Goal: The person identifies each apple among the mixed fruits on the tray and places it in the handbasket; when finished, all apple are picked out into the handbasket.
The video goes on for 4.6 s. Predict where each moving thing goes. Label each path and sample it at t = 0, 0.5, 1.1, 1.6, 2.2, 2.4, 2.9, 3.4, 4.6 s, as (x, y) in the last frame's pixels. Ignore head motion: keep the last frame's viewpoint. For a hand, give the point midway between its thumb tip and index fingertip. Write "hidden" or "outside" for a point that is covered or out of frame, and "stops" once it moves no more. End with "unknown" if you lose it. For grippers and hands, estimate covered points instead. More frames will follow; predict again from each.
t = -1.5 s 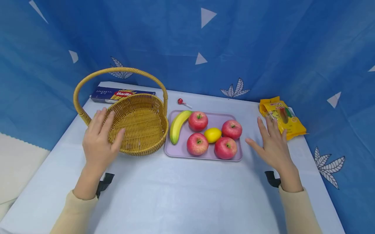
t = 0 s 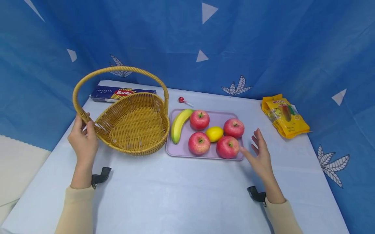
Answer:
red apple: (228, 147) (228, 147) (228, 147) (228, 147) (228, 147) (228, 147) (214, 135) (172, 125) (131, 121)
right hand: (250, 139) (240, 143) (234, 146) (230, 147) (231, 147) (231, 146) (216, 136) (172, 125) (129, 120)

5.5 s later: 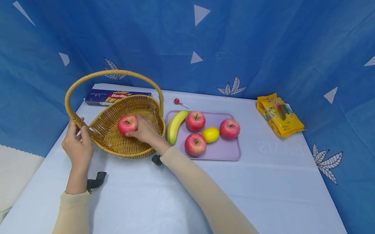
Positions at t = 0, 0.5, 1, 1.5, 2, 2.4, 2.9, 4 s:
right hand: (126, 125) (128, 123) (128, 121) (146, 132) (204, 128) (236, 119) (240, 119) (236, 125)

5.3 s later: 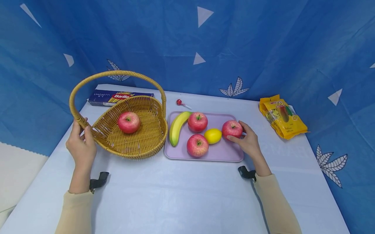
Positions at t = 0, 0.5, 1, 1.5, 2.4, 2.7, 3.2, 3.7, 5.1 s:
red apple: (232, 131) (233, 130) (236, 127) (215, 121) (140, 131) (134, 133) (130, 136) (125, 135) (118, 136)
right hand: (235, 129) (235, 129) (240, 124) (218, 120) (138, 129) (131, 132) (126, 136) (122, 134) (121, 134)

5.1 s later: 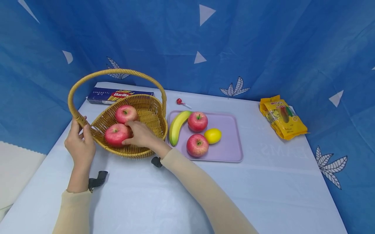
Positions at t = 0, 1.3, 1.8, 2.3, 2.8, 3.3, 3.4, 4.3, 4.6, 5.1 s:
right hand: (121, 133) (194, 135) (203, 136) (201, 139) (199, 142) (197, 144) (197, 144) (196, 147) (196, 146) (196, 144)

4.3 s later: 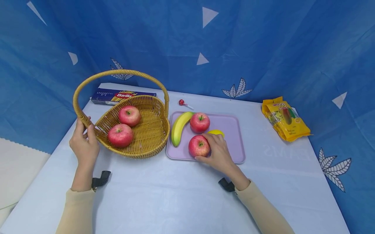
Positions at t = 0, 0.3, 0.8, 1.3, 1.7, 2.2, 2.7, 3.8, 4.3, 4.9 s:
red apple: (199, 147) (199, 147) (200, 144) (193, 135) (166, 129) (146, 119) (145, 115) stops
right hand: (198, 148) (198, 147) (199, 144) (191, 136) (164, 128) (145, 116) (144, 112) (145, 114) (145, 112) (142, 119)

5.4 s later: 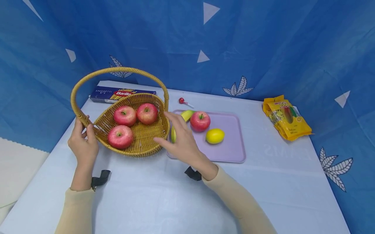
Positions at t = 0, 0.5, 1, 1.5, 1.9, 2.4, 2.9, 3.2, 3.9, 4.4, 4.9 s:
red apple: (200, 121) (200, 121) (200, 121) (200, 121) (200, 121) (200, 121) (201, 121) (200, 121) (205, 112) (205, 108) (183, 112)
right hand: (158, 126) (193, 112) (205, 108) (204, 113) (203, 114) (201, 117) (201, 119) (201, 119) (206, 109) (207, 105) (184, 109)

